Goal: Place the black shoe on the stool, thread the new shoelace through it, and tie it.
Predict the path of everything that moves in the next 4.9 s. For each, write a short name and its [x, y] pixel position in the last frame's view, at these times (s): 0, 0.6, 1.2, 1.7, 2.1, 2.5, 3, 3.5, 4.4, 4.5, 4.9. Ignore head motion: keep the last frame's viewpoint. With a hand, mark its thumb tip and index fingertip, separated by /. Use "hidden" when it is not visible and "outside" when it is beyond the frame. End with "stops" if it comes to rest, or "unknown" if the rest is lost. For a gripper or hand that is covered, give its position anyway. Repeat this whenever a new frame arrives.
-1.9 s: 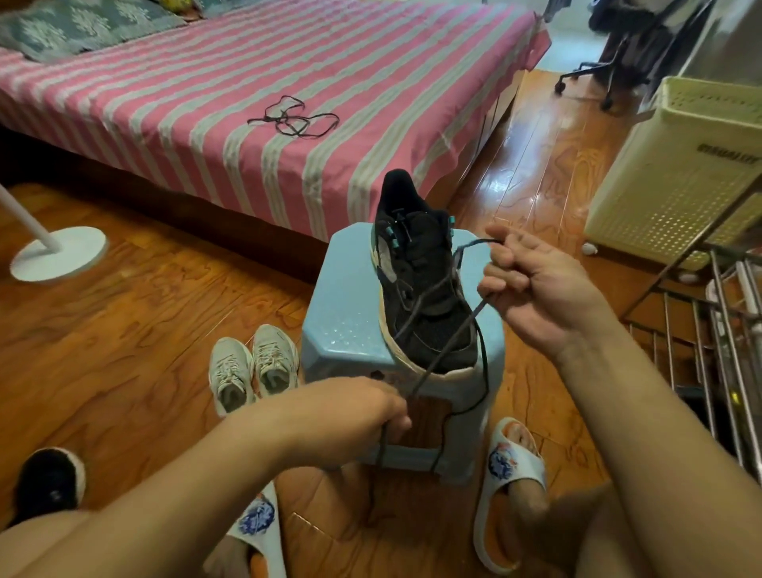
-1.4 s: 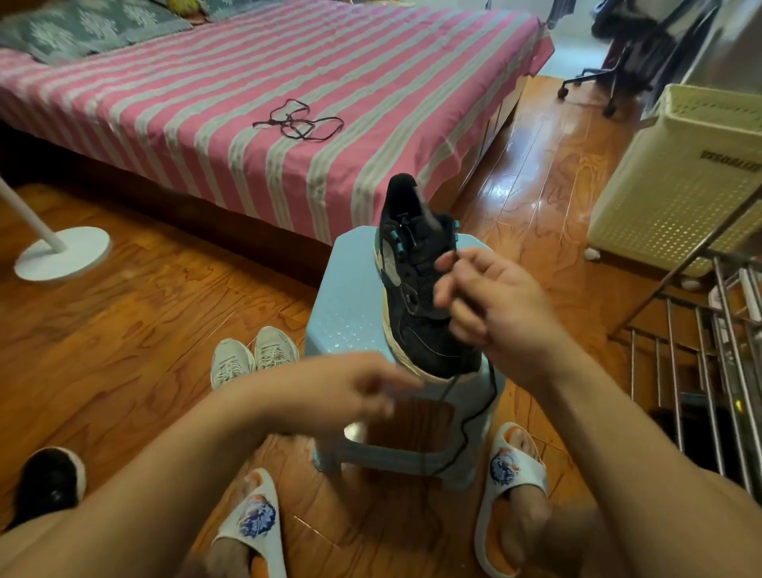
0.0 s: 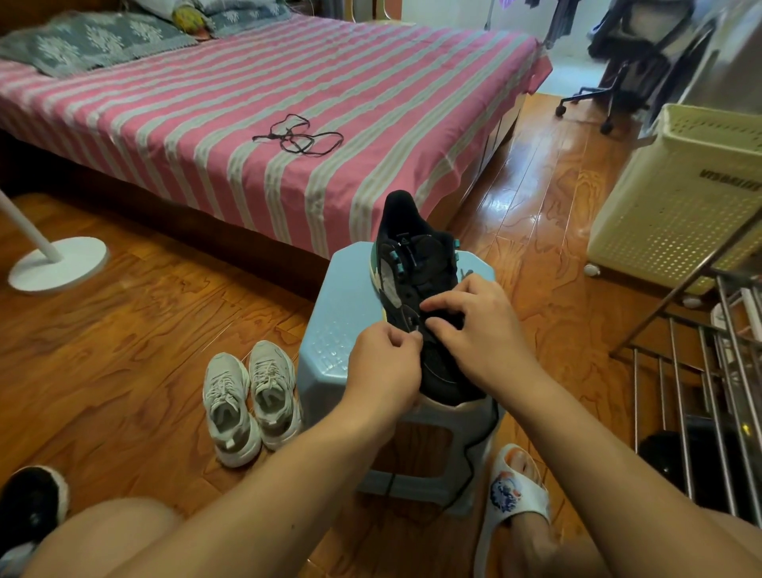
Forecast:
black sneaker: [424, 292] [424, 288] [426, 290] [426, 290] [429, 291] [431, 284] [423, 297] [434, 328] [451, 302] stops
dark grey shoelace: [414, 327] [420, 324] [417, 322] [415, 319] [417, 315] [420, 306] [392, 298] [464, 294] [512, 209] [513, 204] [519, 170]
left hand: [416, 327]/[416, 348] [420, 319]/[412, 332] [422, 320]/[416, 337] [406, 318]/[408, 335] [417, 301]/[398, 320] [414, 298]/[408, 304] [338, 193]/[334, 195] [460, 245]/[459, 248] [495, 37]/[492, 51] [516, 29]/[514, 43] outside
right hand: [428, 312]/[421, 298] [426, 319]/[419, 312] [429, 318]/[420, 310] [428, 319]/[419, 310] [425, 324]/[418, 304] [424, 329]/[426, 301] [414, 315]/[425, 277] [462, 300]/[474, 301] [523, 43]/[467, 87] outside/[474, 36] outside

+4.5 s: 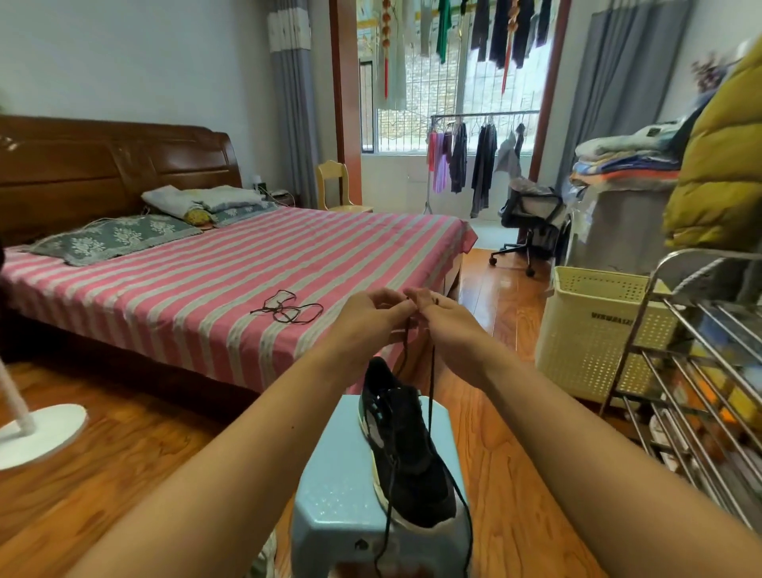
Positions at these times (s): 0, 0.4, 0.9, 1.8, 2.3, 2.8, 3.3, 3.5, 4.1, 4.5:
dark grey shoelace: [431, 381] [430, 364] [424, 366] [406, 341] [412, 340] [363, 329] [430, 468] [437, 470] [415, 444] [396, 346]
left hand: [415, 303]/[416, 306] [427, 288]/[430, 287] [416, 292]/[416, 291] [404, 272]/[411, 267] [397, 270]/[401, 267] [317, 249]/[324, 243] [376, 462]/[410, 396] [391, 461]/[408, 407] [384, 430]/[373, 441] [383, 277]/[388, 292]
right hand: [417, 288]/[399, 293] [414, 252]/[399, 266] [418, 315]/[401, 308] [402, 493]/[434, 416] [410, 450]/[443, 428] [446, 478]/[443, 470] [447, 479]/[437, 474] [447, 479]/[436, 474] [438, 484]/[435, 471] [439, 490]/[436, 475]

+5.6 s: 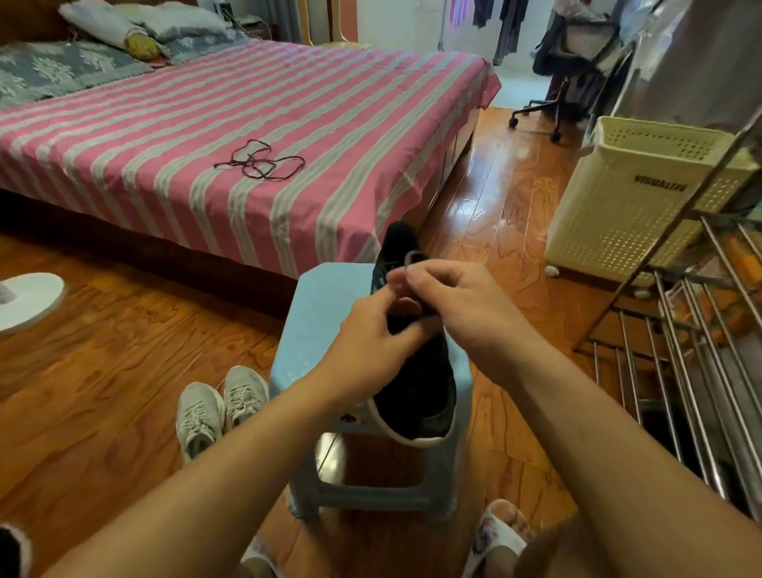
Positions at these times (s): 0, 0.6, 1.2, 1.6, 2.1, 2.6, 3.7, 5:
black sneaker: [414, 358] [406, 345] [407, 339] [403, 338] [416, 339] [416, 339] [409, 340] [419, 335]
dark grey shoelace: [411, 260] [378, 279] [358, 325] [373, 331] [433, 311] [494, 351] [575, 420] [468, 393]
left hand: [433, 313]/[432, 295] [358, 289]/[360, 290] [244, 311]/[235, 300] [300, 318]/[291, 299] [421, 355]/[409, 314] [418, 358]/[422, 310] [537, 499]/[516, 479] [438, 331]/[426, 311]
right hand: [412, 273]/[394, 280] [397, 294]/[394, 293] [439, 307]/[440, 299] [436, 300]/[449, 316] [485, 260]/[498, 267] [574, 285]/[551, 274] [591, 263]/[567, 270] [466, 332]/[457, 342]

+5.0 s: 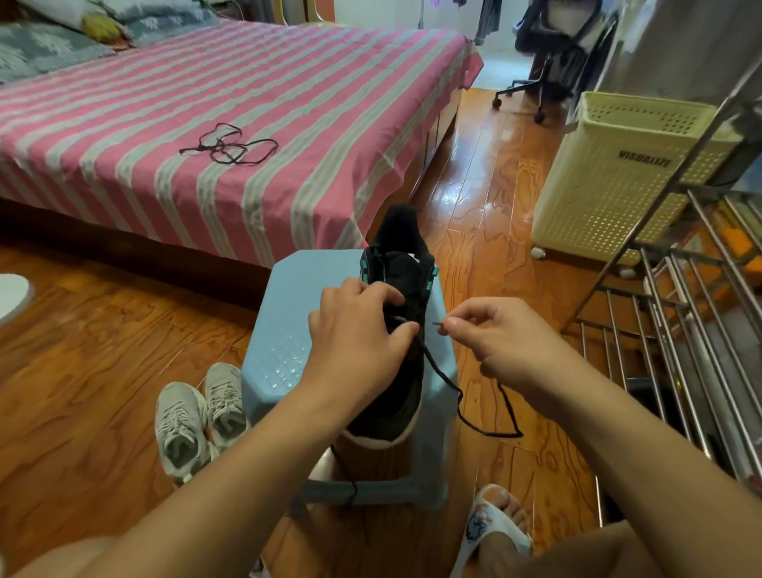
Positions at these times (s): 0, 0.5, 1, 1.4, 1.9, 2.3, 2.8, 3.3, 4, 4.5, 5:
black sneaker: [396, 322] [398, 323] [394, 325] [394, 328] [384, 327] [385, 329] [385, 328] [362, 326] [377, 322] [386, 324] [380, 325]
dark grey shoelace: [450, 381] [427, 357] [425, 358] [426, 355] [358, 291] [383, 317] [350, 298] [341, 301] [378, 322] [384, 320] [374, 325]
left hand: [417, 317]/[404, 296] [395, 305]/[422, 307] [411, 299]/[421, 300] [413, 298]/[419, 296] [167, 236]/[176, 230] [357, 315]/[367, 299] [161, 262]/[169, 260] [303, 251]/[307, 244] [345, 290]/[361, 286] [376, 302]/[370, 286] [360, 298]/[366, 282]
right hand: [446, 317]/[438, 328] [431, 312]/[423, 324] [415, 311]/[423, 322] [421, 314]/[425, 316] [414, 320]/[410, 295] [424, 318]/[406, 293] [429, 313]/[418, 298] [424, 240]/[407, 255] [447, 274]/[419, 259] [401, 294]/[399, 300] [385, 292]/[380, 293]

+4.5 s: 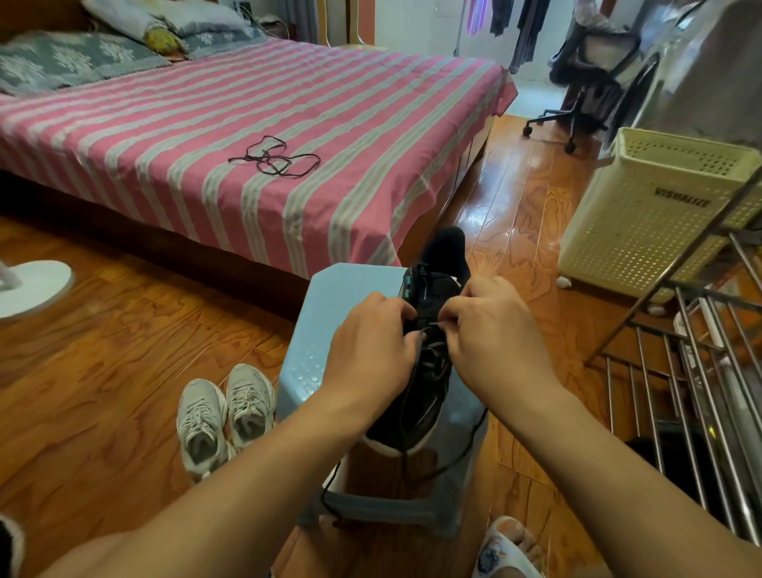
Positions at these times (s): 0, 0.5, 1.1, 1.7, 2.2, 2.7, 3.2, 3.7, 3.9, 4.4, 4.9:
dark grey shoelace: [426, 340] [416, 343] [416, 348] [425, 347] [430, 347] [431, 344] [387, 322] [409, 331] [407, 328] [410, 332] [409, 336]
left hand: [420, 322]/[414, 305] [404, 316]/[410, 301] [413, 323]/[417, 324] [420, 322]/[423, 320] [423, 322]/[420, 310] [419, 312]/[418, 321] [265, 261]/[266, 260] [392, 300]/[387, 317] [393, 296]/[393, 309] [390, 296]/[390, 314] [401, 303]/[403, 314]
right hand: [445, 316]/[442, 321] [429, 312]/[423, 313] [427, 325]/[428, 318] [440, 322]/[433, 294] [439, 315]/[443, 318] [437, 319]/[443, 319] [435, 318]/[442, 314] [432, 303]/[423, 292] [433, 302]/[423, 289] [426, 297]/[406, 288] [411, 293]/[405, 289]

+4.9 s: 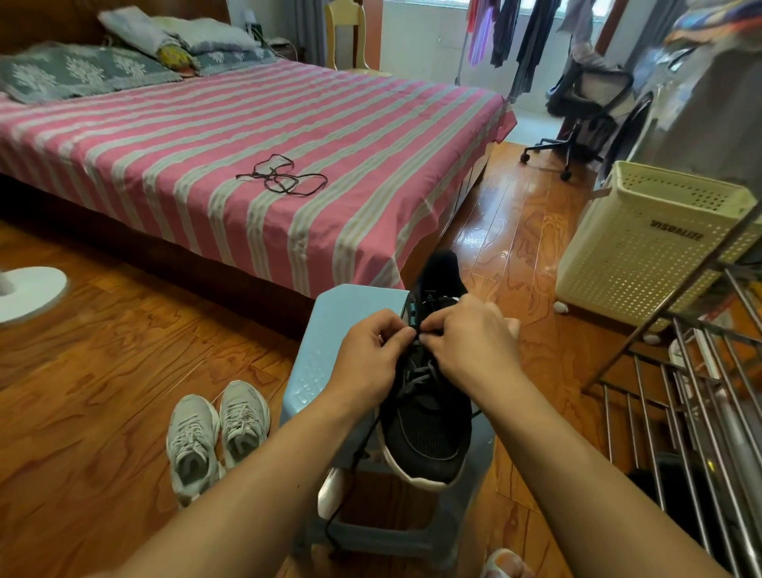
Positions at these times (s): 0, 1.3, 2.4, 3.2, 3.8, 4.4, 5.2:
black sneaker: [426, 372] [441, 369] [450, 376] [438, 374] [438, 374] [451, 369] [456, 370]
dark grey shoelace: [417, 364] [458, 363] [462, 365] [439, 354] [426, 341] [476, 314] [471, 336]
left hand: [410, 329]/[411, 341] [433, 350]/[428, 290] [424, 332]/[416, 335] [367, 314]/[376, 312] [361, 286]/[373, 297] [450, 378]/[388, 299] [451, 379]/[431, 316]
right hand: [420, 320]/[414, 316] [485, 273]/[479, 302] [484, 326]/[475, 306] [473, 348]/[491, 359] [474, 314]/[469, 327] [578, 263]/[571, 271] [500, 311]/[498, 327]

